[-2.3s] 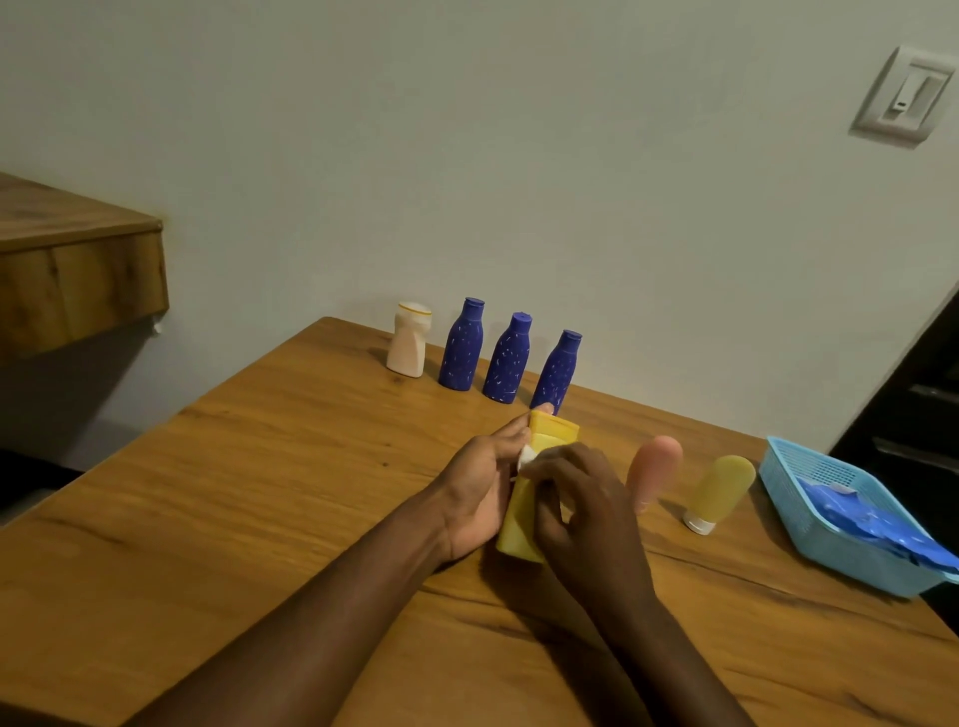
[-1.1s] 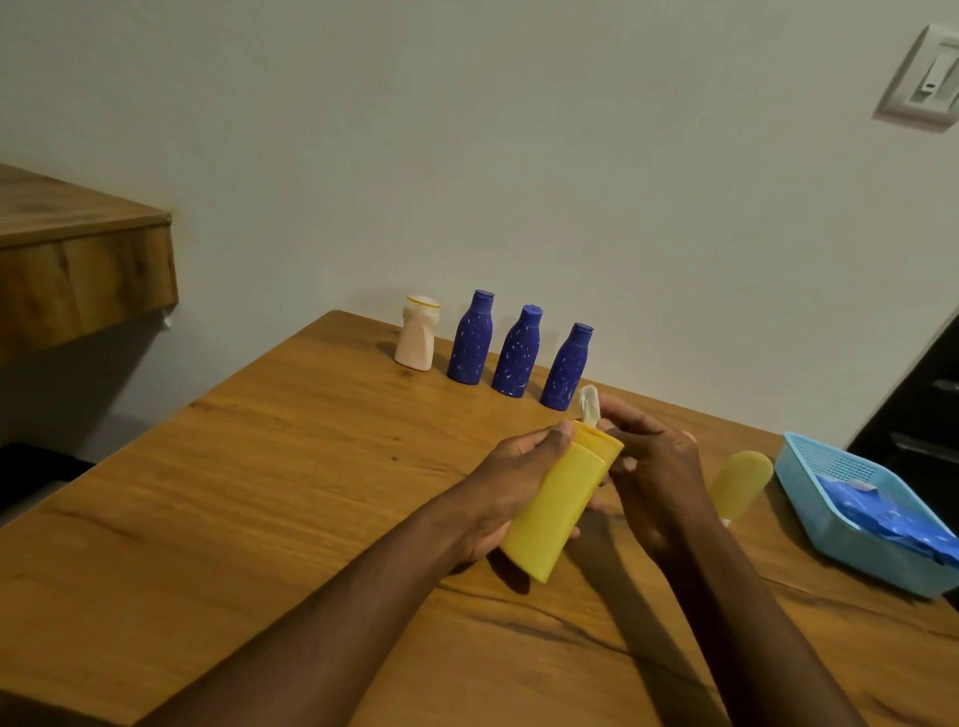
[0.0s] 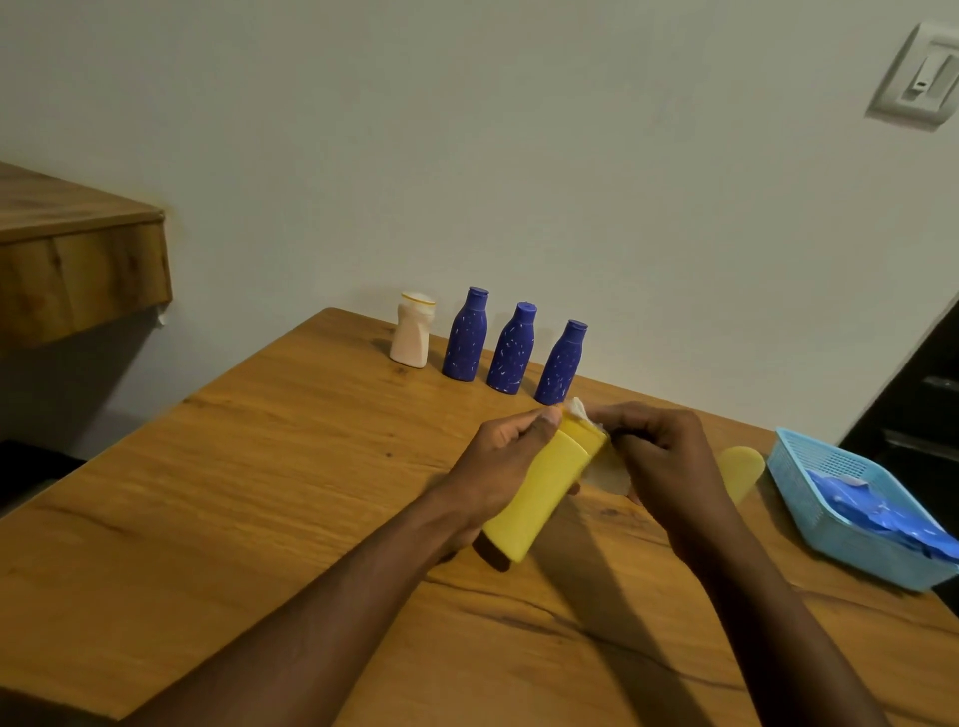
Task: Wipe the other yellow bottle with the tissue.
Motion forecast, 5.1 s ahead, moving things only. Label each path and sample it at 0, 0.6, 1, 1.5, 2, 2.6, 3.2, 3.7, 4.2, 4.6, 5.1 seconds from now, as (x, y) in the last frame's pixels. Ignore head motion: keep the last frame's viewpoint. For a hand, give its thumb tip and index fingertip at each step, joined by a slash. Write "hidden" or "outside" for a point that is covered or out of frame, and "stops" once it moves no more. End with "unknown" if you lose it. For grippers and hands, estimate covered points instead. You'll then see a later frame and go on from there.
yellow flat bottle with yellow cap: (544, 487) (521, 462) (514, 467) (498, 442) (515, 453) (531, 471) (536, 466) (540, 462) (544, 453) (549, 450) (535, 460)
white tissue: (578, 411) (514, 488) (525, 460) (505, 526) (525, 471) (550, 384) (560, 410) (567, 391) (578, 419) (545, 396) (566, 394)
left hand: (554, 410)/(573, 405) (509, 399)/(520, 411) (502, 401)/(522, 429) (463, 389)/(500, 408) (485, 388)/(516, 405) (549, 392)/(564, 386) (568, 412)/(576, 388) (579, 417)/(560, 381) (579, 449)/(547, 377) (577, 455)/(550, 388) (565, 446)/(553, 390)
right hand: (615, 426)/(578, 411) (531, 502)/(516, 469) (543, 472)/(530, 446) (517, 518)/(510, 515) (532, 491)/(524, 460) (564, 397)/(550, 374) (573, 424)/(554, 393) (568, 422)/(567, 379) (597, 447)/(574, 397) (542, 447)/(533, 386) (559, 493)/(551, 452)

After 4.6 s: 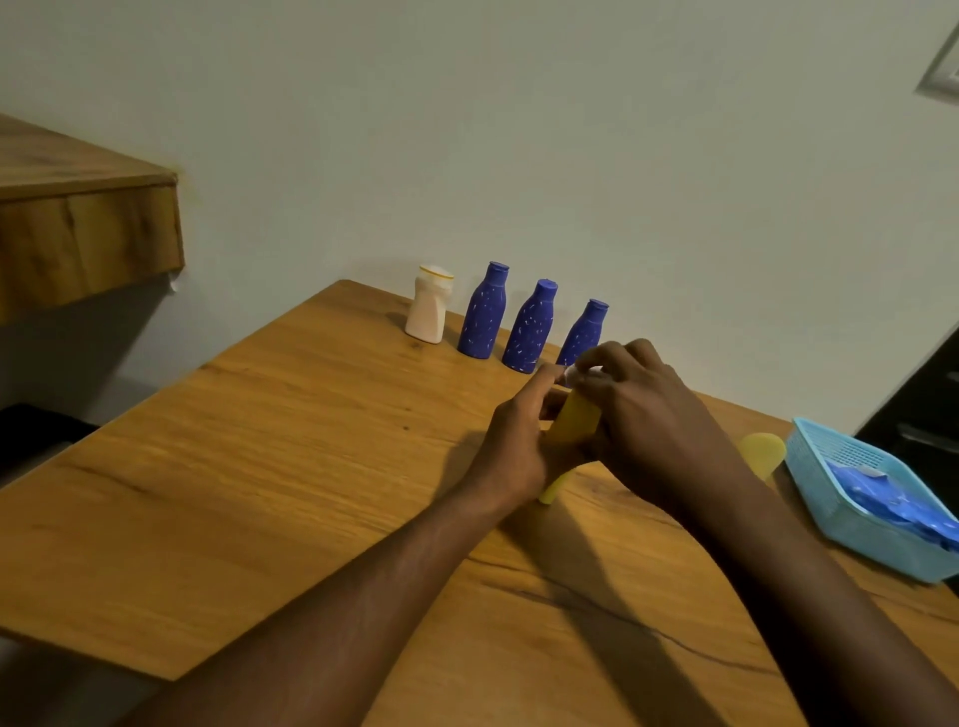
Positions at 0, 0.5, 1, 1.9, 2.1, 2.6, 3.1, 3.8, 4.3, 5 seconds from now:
yellow flat bottle with yellow cap: (571, 429) (556, 438) (549, 432) (557, 417) (563, 428) (562, 421) (562, 424) (560, 427) (567, 433) (572, 437)
white tissue: (571, 373) (593, 372) (593, 373) (587, 386) (573, 369) (595, 407) (596, 429) (591, 421) (603, 452) (601, 478)
left hand: (599, 434)/(574, 366) (587, 425)/(577, 368) (569, 424)/(563, 364) (583, 427)/(560, 358) (593, 429)/(569, 365) (585, 424)/(557, 356) (595, 436)/(566, 360) (586, 427)/(578, 381) (568, 419)/(568, 392) (566, 458)/(565, 414)
right hand: (566, 425)/(558, 363) (582, 472)/(574, 431) (592, 497)/(579, 448) (607, 480)/(579, 420) (595, 463)/(567, 396) (601, 426)/(596, 403) (610, 425)/(586, 427) (594, 420)/(576, 400) (598, 456)/(585, 431) (611, 484)/(597, 462)

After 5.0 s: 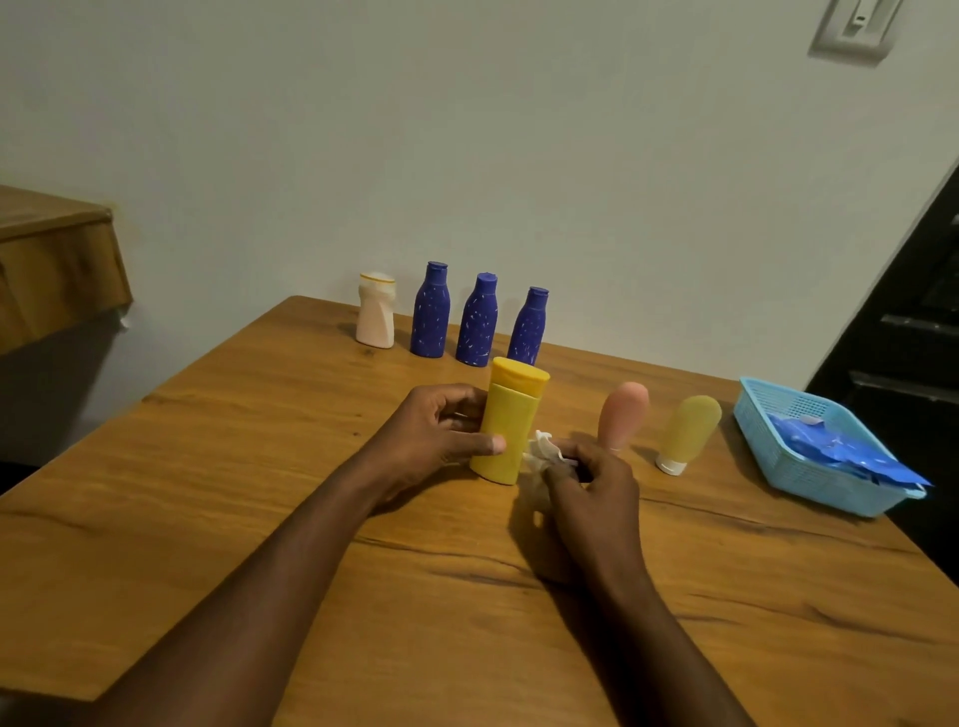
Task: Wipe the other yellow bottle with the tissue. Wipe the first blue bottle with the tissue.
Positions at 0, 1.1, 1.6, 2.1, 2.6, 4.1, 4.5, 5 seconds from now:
yellow flat bottle with yellow cap: (508, 421) (569, 400) stops
white tissue: (541, 457) (576, 479) (585, 476) (596, 396) (590, 270) (538, 422) (495, 403) (491, 528)
blue bottle: (527, 328) (527, 328) (527, 328) (527, 328) (527, 328) (486, 455) stops
left hand: (503, 443)/(501, 400) (568, 416)/(550, 377) (564, 430)/(547, 383) (545, 372)/(532, 352) (542, 287)/(542, 258) (497, 383)/(492, 375) (488, 373)/(491, 383) (487, 379)/(486, 389)
right hand: (551, 462)/(536, 442) (588, 473)/(575, 439) (596, 475)/(586, 437) (605, 407)/(597, 379) (612, 282)/(604, 243) (539, 437)/(529, 410) (506, 420)/(498, 396) (490, 564)/(481, 533)

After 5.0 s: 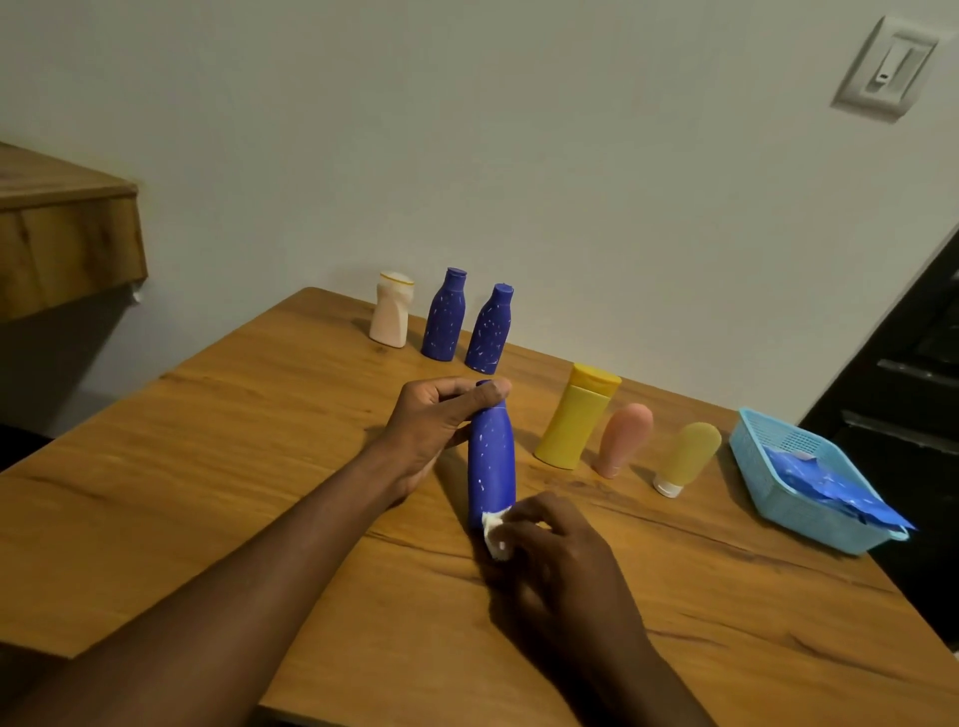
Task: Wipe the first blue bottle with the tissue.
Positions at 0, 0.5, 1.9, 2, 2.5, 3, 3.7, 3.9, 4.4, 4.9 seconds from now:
white tissue: (496, 534) (508, 420) (495, 544) (512, 536) (502, 522) (572, 491) (566, 449) (538, 437) (525, 552) (512, 456)
blue bottle: (491, 457) (492, 467) (511, 462) (509, 466) (508, 460) (527, 469) (531, 482) (529, 483) (523, 475) (520, 487)
left hand: (503, 389)/(499, 398) (504, 383)/(506, 395) (520, 400)/(505, 406) (520, 401)/(506, 406) (513, 393)/(512, 400) (518, 393)/(531, 383) (525, 413)/(538, 387) (520, 409)/(535, 387) (514, 399)/(527, 380) (510, 405)/(525, 390)
right hand: (493, 569)/(486, 538) (517, 447)/(507, 416) (480, 573)/(479, 563) (511, 571)/(500, 549) (502, 554)/(488, 531) (583, 503)/(572, 479) (574, 463)/(570, 435) (552, 464)/(537, 419) (512, 600)/(499, 554) (521, 498)/(507, 448)

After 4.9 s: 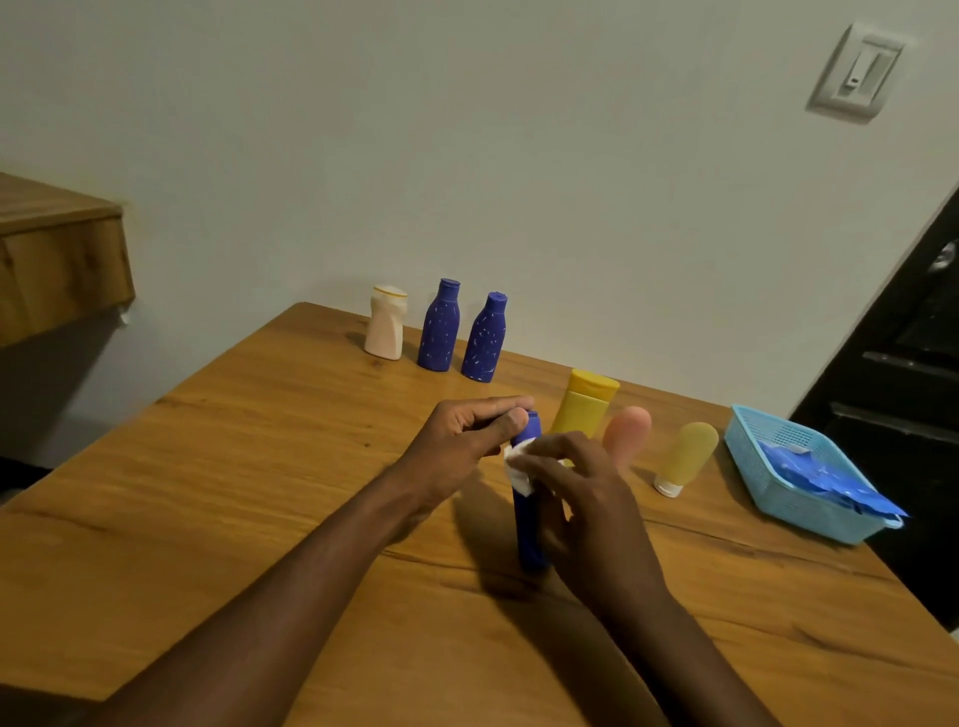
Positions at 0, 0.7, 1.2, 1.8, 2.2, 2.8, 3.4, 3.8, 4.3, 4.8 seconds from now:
white tissue: (518, 466) (562, 474) (540, 528) (541, 565) (541, 459) (527, 564) (535, 473) (501, 544) (529, 459) (497, 544)
blue bottle: (527, 496) (530, 493) (522, 490) (519, 492) (515, 493) (516, 490) (497, 505) (504, 477) (505, 482) (494, 466)
left hand: (514, 415)/(527, 399) (511, 416)/(532, 400) (509, 413)/(529, 399) (528, 424)/(532, 397) (519, 421)/(528, 401) (514, 421)/(525, 405) (531, 435)/(536, 412) (519, 416)/(524, 394) (528, 421)/(524, 395) (511, 405)/(503, 384)
right hand: (530, 507)/(513, 458) (583, 495)/(560, 470) (538, 561)/(531, 533) (542, 593)/(534, 571) (557, 478)/(536, 445) (528, 607)/(509, 563) (549, 497)/(535, 457) (498, 579)/(485, 543) (544, 480)/(533, 455) (487, 574)/(479, 555)

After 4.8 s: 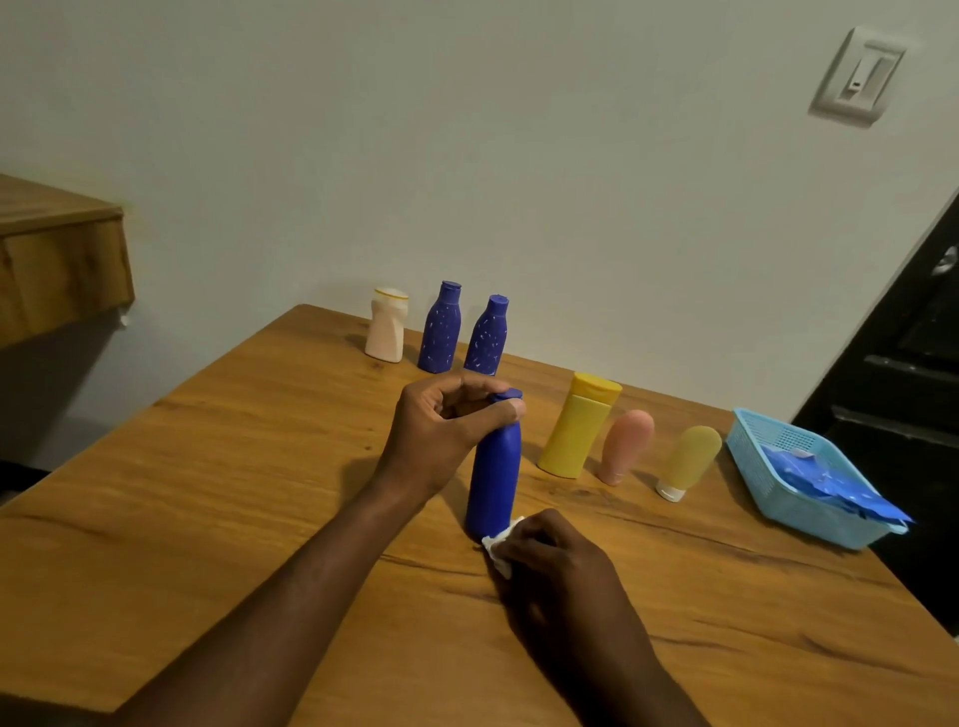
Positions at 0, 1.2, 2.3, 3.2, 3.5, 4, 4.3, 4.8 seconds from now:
white tissue: (499, 549) (492, 501) (518, 468) (541, 462) (520, 428) (516, 444) (497, 464) (520, 426)
left hand: (513, 408)/(506, 387) (509, 406)/(511, 387) (504, 406)/(521, 388) (507, 394)/(526, 388) (496, 389)/(523, 387) (507, 393)/(522, 381) stops
right hand: (489, 579)/(481, 560) (490, 519)/(483, 501) (519, 495)/(509, 470) (543, 484)/(539, 470) (532, 453)/(525, 428) (525, 470)/(520, 443) (494, 499)/(488, 465) (527, 448)/(522, 422)

